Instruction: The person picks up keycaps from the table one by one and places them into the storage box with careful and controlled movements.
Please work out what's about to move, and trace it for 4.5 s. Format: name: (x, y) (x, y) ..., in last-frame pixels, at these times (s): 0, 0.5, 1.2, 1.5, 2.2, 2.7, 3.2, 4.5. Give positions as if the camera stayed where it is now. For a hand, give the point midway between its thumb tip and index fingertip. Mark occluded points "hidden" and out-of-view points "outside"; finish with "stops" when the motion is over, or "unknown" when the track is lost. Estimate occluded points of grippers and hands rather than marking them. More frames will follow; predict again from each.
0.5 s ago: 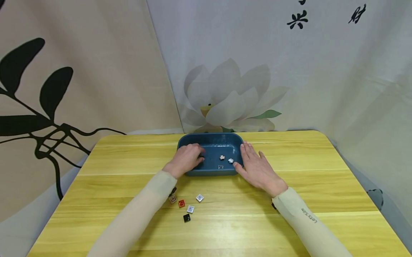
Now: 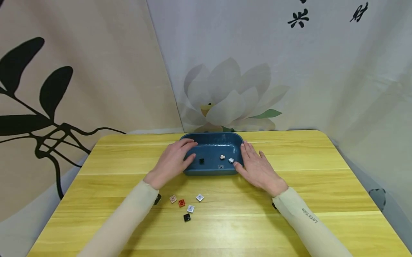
left hand: (193, 150) (178, 162) (173, 184) (175, 192) (173, 201) (171, 199) (174, 189) (197, 163)

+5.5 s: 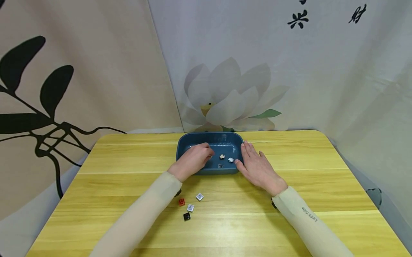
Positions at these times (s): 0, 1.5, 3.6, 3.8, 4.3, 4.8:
left hand: (209, 158) (200, 158) (182, 205) (182, 204) (179, 201) (178, 193)

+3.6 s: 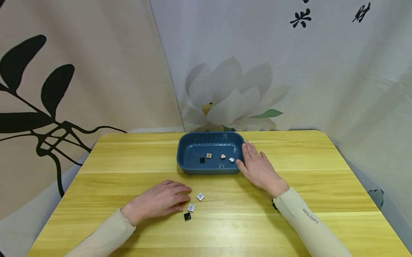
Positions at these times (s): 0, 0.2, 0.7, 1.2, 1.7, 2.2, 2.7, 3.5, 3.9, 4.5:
left hand: (183, 204) (183, 204) (180, 201) (179, 193) (181, 185) (189, 172) (196, 159) (199, 152) stops

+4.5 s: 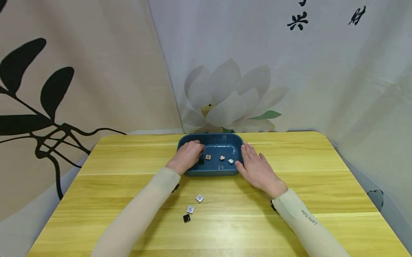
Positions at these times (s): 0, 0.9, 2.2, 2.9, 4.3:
left hand: (199, 153) (197, 153) (205, 195) (205, 201) (197, 200)

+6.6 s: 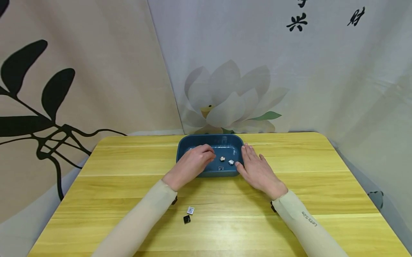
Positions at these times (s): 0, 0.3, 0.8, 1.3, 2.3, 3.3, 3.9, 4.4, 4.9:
left hand: (210, 160) (213, 158) (214, 158) (215, 160) (212, 156) (207, 186) (208, 204) (202, 205) (194, 209)

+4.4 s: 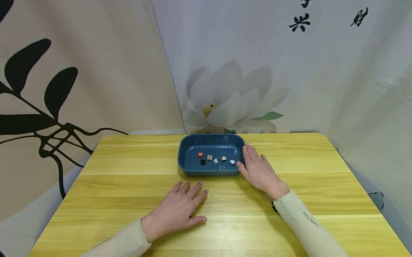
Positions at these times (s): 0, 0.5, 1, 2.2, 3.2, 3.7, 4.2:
left hand: (204, 205) (195, 208) (190, 206) (197, 172) (197, 156) stops

